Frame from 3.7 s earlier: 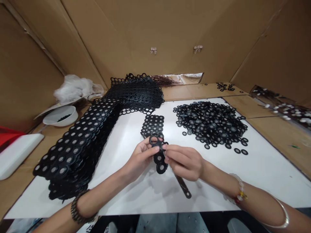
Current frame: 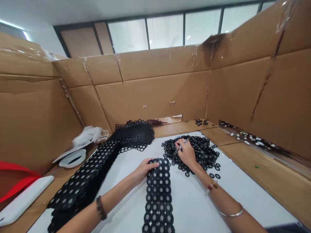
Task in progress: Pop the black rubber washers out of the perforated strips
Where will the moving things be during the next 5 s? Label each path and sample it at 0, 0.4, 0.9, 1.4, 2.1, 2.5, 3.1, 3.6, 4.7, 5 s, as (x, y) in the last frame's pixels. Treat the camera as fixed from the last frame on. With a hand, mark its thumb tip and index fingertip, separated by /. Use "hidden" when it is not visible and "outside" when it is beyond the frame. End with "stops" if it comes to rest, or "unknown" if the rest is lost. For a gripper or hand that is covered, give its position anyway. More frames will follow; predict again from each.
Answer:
black perforated rubber washer strip: (158, 199) (158, 201) (161, 218) (161, 222) (166, 230) (164, 224) (167, 227) (168, 232) (170, 230) outside
metal tweezers: (181, 146) (169, 165) (163, 176) (161, 178) (161, 176) (167, 163) (164, 171) (169, 156) (163, 178) (162, 177)
left hand: (160, 164)/(160, 166) (151, 164)/(153, 163) (152, 163)/(155, 162) (151, 163)/(155, 161) (157, 167)/(159, 164) (156, 167)/(158, 164) (155, 168)/(158, 166) (157, 167)/(158, 166) (157, 170)/(160, 169) (159, 173)/(162, 167)
right hand: (177, 147)/(175, 148) (165, 160)/(157, 153) (154, 171)/(156, 172) (154, 171)/(159, 176) (157, 166)/(157, 171) (161, 161)/(160, 164) (159, 165)/(160, 170) (165, 155)/(162, 158) (158, 169)/(158, 174) (157, 168)/(158, 172)

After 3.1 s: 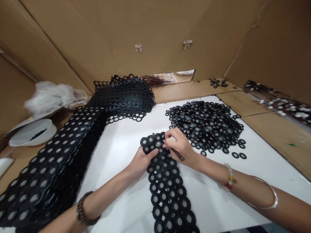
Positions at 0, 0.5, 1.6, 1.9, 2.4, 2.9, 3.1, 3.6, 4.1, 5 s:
black perforated rubber washer strip: (168, 189) (170, 191) (170, 192) (171, 194) (169, 194) (169, 193) (168, 191) (167, 185) (167, 186) (170, 195)
metal tweezers: (174, 151) (184, 133) (173, 162) (171, 159) (171, 161) (172, 159) (180, 140) (177, 154) (178, 155) (185, 140)
left hand: (161, 148)/(164, 144) (163, 146)/(163, 142) (165, 151)/(167, 147) (167, 155)/(169, 145) (167, 151)/(168, 145) (166, 150)/(166, 142) (165, 150)/(166, 141) (159, 149)/(161, 143) (161, 148)/(161, 143) (166, 150)/(168, 137)
right hand: (166, 142)/(168, 149) (177, 131)/(172, 135) (165, 149)/(165, 155) (164, 148)/(164, 152) (165, 149)/(165, 153) (165, 149)/(162, 151) (175, 140)/(169, 143) (170, 147)/(167, 150) (169, 149)/(169, 155) (176, 138)/(170, 141)

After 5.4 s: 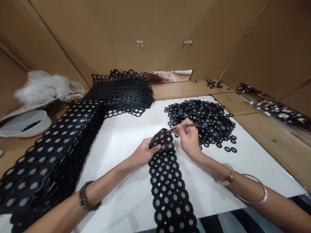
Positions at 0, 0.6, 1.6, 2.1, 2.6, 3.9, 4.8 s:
black perforated rubber washer strip: (168, 181) (166, 178) (167, 182) (169, 185) (168, 181) (174, 182) (173, 182)
metal tweezers: (184, 127) (191, 127) (177, 156) (176, 161) (189, 139) (186, 147) (183, 160)
left hand: (165, 144)/(168, 138) (156, 133)/(166, 136) (164, 144)/(167, 138) (167, 148)/(169, 140) (165, 146)/(167, 141) (169, 150)/(169, 140) (168, 148)/(170, 140)
right hand: (176, 124)/(179, 130) (183, 126)/(183, 131) (170, 149)/(168, 154) (167, 147)/(169, 153) (177, 138)/(182, 143) (176, 142)/(175, 146) (172, 147)/(175, 155)

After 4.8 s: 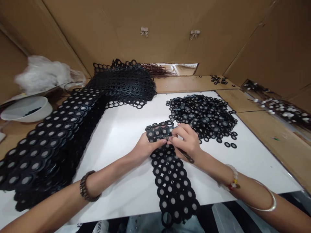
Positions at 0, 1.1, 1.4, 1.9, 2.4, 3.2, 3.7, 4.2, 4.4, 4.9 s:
black perforated rubber washer strip: (170, 171) (168, 166) (169, 169) (172, 169) (162, 155) (164, 156) (166, 158) (163, 158) (163, 159) (166, 160)
metal tweezers: (181, 151) (187, 146) (179, 147) (187, 132) (185, 157) (178, 144) (175, 143) (188, 137) (184, 139) (182, 137)
left hand: (167, 139)/(169, 132) (165, 137)/(166, 129) (167, 140)/(169, 131) (166, 139)/(169, 134) (154, 123)/(162, 120) (164, 134)/(166, 129) (167, 136)/(168, 132) (164, 136)/(164, 133) (165, 136)/(165, 133) (166, 137)/(166, 129)
right hand: (171, 138)/(174, 146) (176, 137)/(178, 143) (175, 135)/(173, 142) (180, 127)/(176, 132) (173, 142)/(168, 145) (172, 138)/(170, 144) (170, 137)/(168, 142) (175, 133)/(178, 140) (174, 133)/(177, 140) (175, 133)/(174, 138)

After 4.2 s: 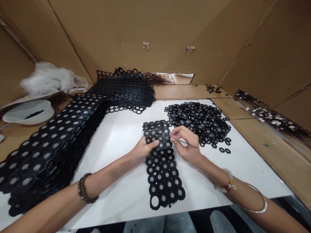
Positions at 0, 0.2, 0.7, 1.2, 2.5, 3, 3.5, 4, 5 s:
metal tweezers: (185, 142) (181, 143) (179, 141) (183, 143) (185, 133) (187, 144) (183, 149) (177, 145) (194, 144)
left hand: (163, 141)/(162, 137) (163, 141)/(163, 138) (165, 141)/(165, 134) (162, 140)/(164, 136) (167, 147)/(169, 136) (164, 144)/(167, 136) (165, 145)/(168, 137) (167, 148)/(170, 137) (164, 141)/(164, 140)
right hand: (173, 137)/(176, 144) (172, 138)/(174, 144) (173, 138)/(172, 142) (171, 140)/(175, 146) (177, 132)/(179, 138) (175, 139)/(177, 145) (174, 141)/(175, 148) (172, 140)/(172, 146) (178, 139)/(177, 144)

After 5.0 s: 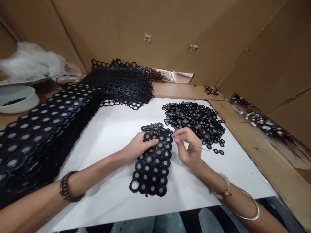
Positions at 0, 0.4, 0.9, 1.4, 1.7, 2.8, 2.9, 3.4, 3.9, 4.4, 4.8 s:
metal tweezers: (192, 144) (176, 154) (173, 155) (170, 156) (166, 158) (179, 152) (174, 156) (173, 137) (180, 149) (171, 157) (170, 154)
left hand: (160, 140)/(160, 139) (158, 135)/(160, 136) (163, 147)/(166, 134) (158, 143)/(162, 146) (162, 152)/(166, 147) (162, 144)/(162, 138) (162, 144)/(163, 138) (163, 144)/(163, 139) (162, 148)/(162, 141) (163, 148)/(165, 144) (164, 147)/(166, 146)
right hand: (176, 138)/(174, 144) (166, 148)/(167, 152) (170, 146)/(166, 152) (164, 145)/(163, 153) (163, 145)/(160, 154) (169, 145)/(168, 151) (168, 145)/(167, 152) (170, 135)/(168, 140) (167, 143)/(169, 152) (166, 145)/(166, 155) (165, 145)/(162, 151)

